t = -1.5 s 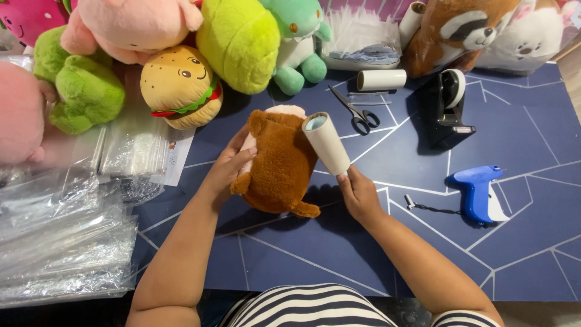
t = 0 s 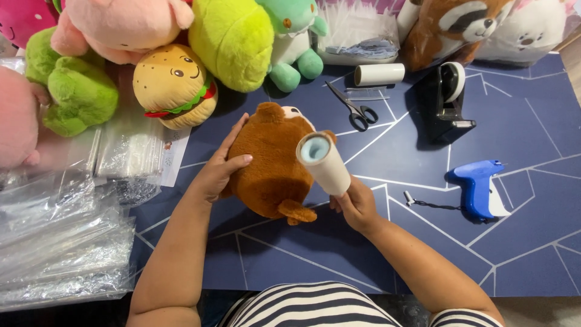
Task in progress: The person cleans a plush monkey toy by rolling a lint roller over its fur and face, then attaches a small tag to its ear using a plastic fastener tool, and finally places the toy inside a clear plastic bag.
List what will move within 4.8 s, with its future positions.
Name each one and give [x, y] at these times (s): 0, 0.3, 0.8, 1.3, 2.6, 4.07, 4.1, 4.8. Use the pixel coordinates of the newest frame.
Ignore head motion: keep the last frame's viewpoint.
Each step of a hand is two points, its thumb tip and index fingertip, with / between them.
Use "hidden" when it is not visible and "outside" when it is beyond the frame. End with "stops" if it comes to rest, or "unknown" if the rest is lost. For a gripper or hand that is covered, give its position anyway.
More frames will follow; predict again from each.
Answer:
lint roller with blue handle: [325, 166] [312, 151] [315, 153] [317, 153] [313, 172] [307, 180] [312, 170] [307, 167]
left hand: [261, 160]/[252, 115] [242, 148]/[246, 114] [243, 150]/[249, 115] [240, 151]/[248, 115] [238, 155]/[244, 116] [244, 160]/[240, 110] [245, 161]/[241, 110] [239, 158]/[238, 115]
right hand: [340, 189]/[333, 193] [330, 180]/[333, 173] [335, 179]/[339, 174] [336, 180]/[340, 176] [336, 191]/[337, 185] [335, 194]/[338, 178] [339, 190]/[342, 175] [329, 186]/[335, 181]

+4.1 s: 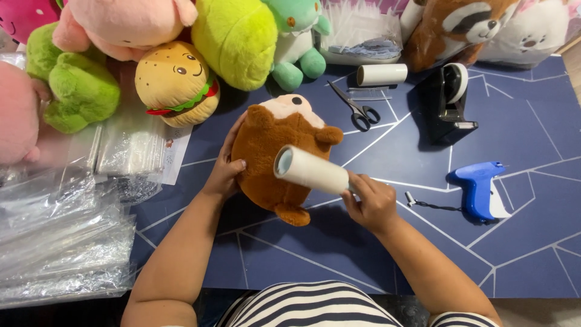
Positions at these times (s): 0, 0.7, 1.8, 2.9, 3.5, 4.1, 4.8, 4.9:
brown plush monkey: [281, 155] [279, 153] [286, 158] [280, 164] [281, 159] [280, 158] [289, 163] [288, 165]
lint roller with blue handle: [314, 171] [309, 167] [327, 171] [335, 154] [316, 169] [305, 185] [329, 212] [330, 210]
left hand: [248, 161]/[244, 110] [241, 158]/[240, 114] [240, 153]/[244, 118] [253, 148]/[246, 121] [251, 146]/[248, 120] [245, 143]/[247, 119] [266, 176]/[260, 117] [274, 200]/[261, 120]
right hand: [341, 191]/[344, 176] [332, 187]/[337, 181] [349, 187]/[332, 168] [354, 174]/[343, 169] [335, 180]/[331, 173] [327, 187]/[323, 177] [347, 204]/[325, 190] [345, 204]/[325, 190]

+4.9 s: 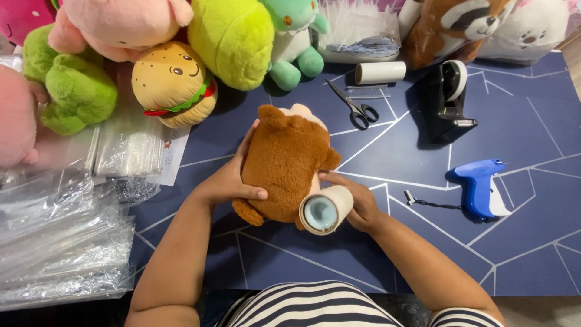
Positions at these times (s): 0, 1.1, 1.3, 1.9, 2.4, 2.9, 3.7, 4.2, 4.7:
brown plush monkey: [285, 164] [276, 160] [276, 161] [280, 151] [284, 134] [281, 137] [279, 142] [287, 137] [293, 161]
lint roller with blue handle: [328, 209] [304, 189] [341, 150] [322, 152] [325, 154] [305, 175] [331, 152] [308, 184] [362, 167]
left hand: [271, 200]/[257, 119] [257, 188]/[257, 117] [247, 196]/[260, 120] [241, 166]/[248, 121] [244, 156]/[251, 122] [245, 150]/[241, 123] [255, 164]/[260, 118] [294, 185]/[251, 144] [279, 206]/[261, 175]
right hand: [342, 203]/[322, 188] [331, 195]/[326, 182] [358, 176]/[346, 179] [342, 177]/[338, 169] [342, 176]/[337, 166] [329, 188]/[323, 171] [345, 176]/[336, 160] [332, 194]/[324, 174] [379, 175]/[372, 164]

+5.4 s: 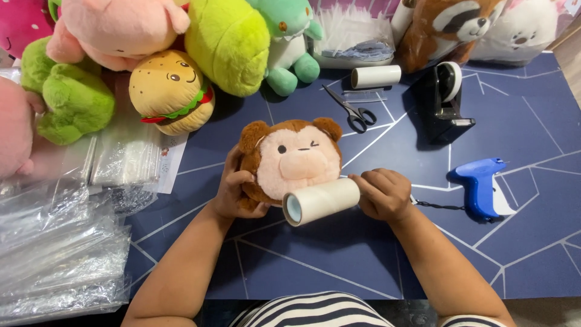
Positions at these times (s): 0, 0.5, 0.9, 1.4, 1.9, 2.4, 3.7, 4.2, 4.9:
lint roller with blue handle: [323, 201] [312, 219] [313, 221] [305, 225] [309, 226] [316, 209] [321, 211] [313, 218] [320, 211]
left hand: [272, 203]/[250, 179] [267, 206]/[247, 184] [265, 206]/[249, 188] [265, 205]/[250, 188] [272, 205]/[254, 191] [274, 203]/[256, 193] stops
right hand: [360, 188]/[350, 175] [348, 207]/[340, 188] [346, 207]/[341, 190] [338, 214]/[335, 193] [342, 215]/[337, 193] [346, 201]/[347, 185] [351, 195]/[351, 188] [344, 201]/[346, 192] [347, 197]/[349, 189]

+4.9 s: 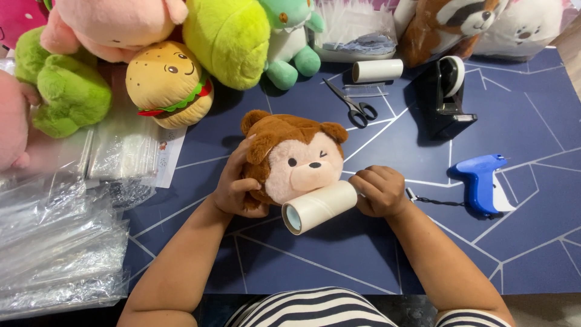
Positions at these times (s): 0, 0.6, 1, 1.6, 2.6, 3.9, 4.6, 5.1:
brown plush monkey: [294, 160] [291, 158] [291, 157] [291, 158] [291, 158] [287, 153] stops
lint roller with blue handle: [321, 206] [309, 211] [308, 211] [310, 215] [319, 201] [329, 192] [308, 205] [308, 203]
left hand: [277, 195]/[261, 187] [274, 196]/[255, 185] [275, 200]/[255, 185] [274, 192]/[255, 184] [277, 197]/[258, 184] [254, 183]/[242, 169] [265, 182]/[248, 168] [273, 189]/[262, 172]
right hand: [349, 193]/[350, 184] [338, 204]/[341, 187] [340, 201]/[342, 188] [341, 202]/[341, 189] [346, 195]/[348, 181] [352, 170]/[345, 162] [337, 189]/[334, 173] [338, 197]/[336, 176]

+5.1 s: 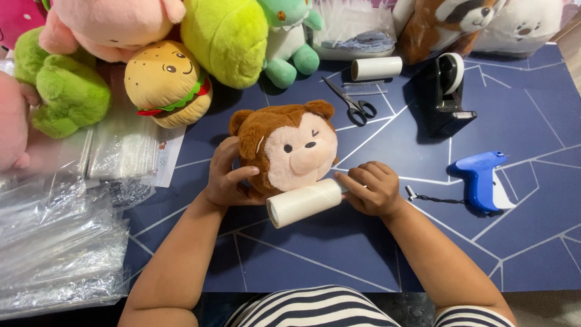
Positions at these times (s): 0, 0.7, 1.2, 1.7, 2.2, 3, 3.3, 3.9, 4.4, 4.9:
brown plush monkey: [286, 149] [285, 148] [284, 145] [284, 145] [287, 144] [287, 145] [290, 144] [285, 143] [287, 144] [287, 136]
lint roller with blue handle: [307, 202] [310, 196] [303, 200] [304, 200] [304, 203] [315, 198] [331, 185] [319, 193] [309, 202] [334, 184]
left hand: [272, 187]/[261, 171] [276, 188]/[260, 167] [272, 179]/[258, 164] [271, 182]/[258, 165] [278, 187]/[258, 163] [275, 183]/[259, 163] [273, 181]/[261, 164] [264, 176]/[251, 160] [268, 181]/[255, 161] [288, 174]/[259, 132]
right hand: [338, 196]/[335, 174] [341, 189]/[339, 172] [335, 192]/[335, 176] [334, 192]/[334, 176] [335, 191]/[335, 175] [341, 179]/[338, 165] [353, 164]/[347, 156] [343, 170]/[339, 160] [338, 182]/[334, 169] [350, 173]/[342, 161]

